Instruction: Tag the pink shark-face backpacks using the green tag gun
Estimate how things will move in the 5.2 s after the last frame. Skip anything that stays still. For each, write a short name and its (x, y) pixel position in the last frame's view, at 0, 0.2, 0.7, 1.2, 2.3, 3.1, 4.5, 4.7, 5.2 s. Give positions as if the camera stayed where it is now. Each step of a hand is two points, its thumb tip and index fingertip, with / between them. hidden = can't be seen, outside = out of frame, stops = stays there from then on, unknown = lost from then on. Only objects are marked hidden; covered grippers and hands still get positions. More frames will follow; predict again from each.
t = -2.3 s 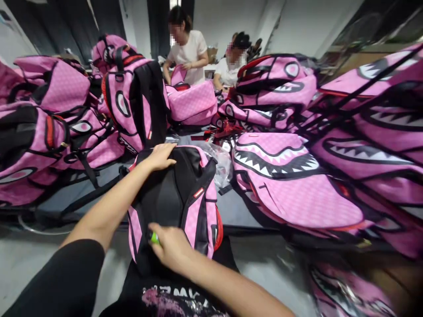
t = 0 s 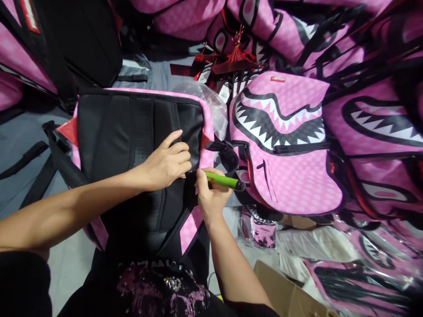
pink backpack with black padded back: (139, 166) (138, 163) (140, 160) (140, 160) (167, 249) (177, 234) (173, 213) stops
green pen-shaped tool: (221, 180) (221, 177) (220, 172) (219, 177) hidden (206, 258) (201, 197) stops
left hand: (188, 170)/(183, 167) (189, 169)/(183, 167) (190, 169)/(183, 167) (189, 168)/(182, 167) (190, 231)/(174, 200) (170, 190)/(199, 141) (179, 156)/(198, 131) (180, 155)/(198, 131) (182, 153)/(199, 131)

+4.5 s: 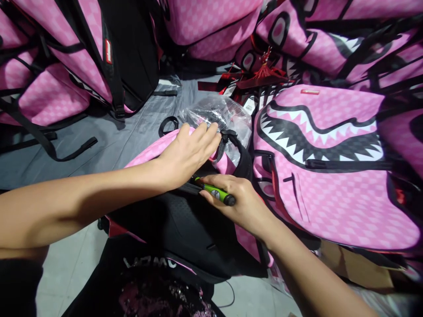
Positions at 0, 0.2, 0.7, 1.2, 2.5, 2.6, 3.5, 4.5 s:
pink backpack with black padded back: (188, 204) (187, 204) (186, 202) (184, 203) (188, 218) (188, 215) (193, 222) (188, 209)
green pen-shaped tool: (216, 192) (215, 191) (216, 194) (213, 189) (198, 192) (198, 189) (193, 188) (189, 180)
left hand: (199, 154)/(219, 134) (201, 153)/(219, 134) (202, 152)/(220, 135) (200, 152)/(219, 136) (163, 169)/(202, 133) (166, 164)/(203, 131) (161, 160)/(193, 133) (162, 153)/(193, 128)
right hand: (202, 190)/(197, 184) (201, 188)/(196, 183) (201, 183)/(200, 182) (200, 184)/(199, 181) (187, 189)/(186, 185) (188, 185)/(186, 181) (183, 185)/(182, 179) (178, 176)/(174, 168)

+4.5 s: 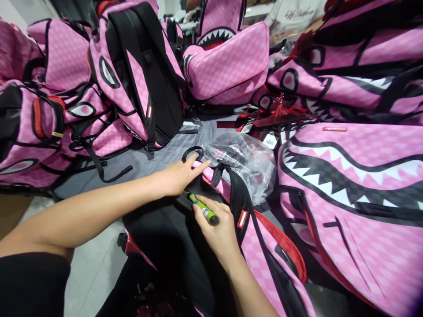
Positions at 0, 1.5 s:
pink backpack with black padded back: (202, 240) (197, 229)
green pen-shaped tool: (203, 209) (199, 199)

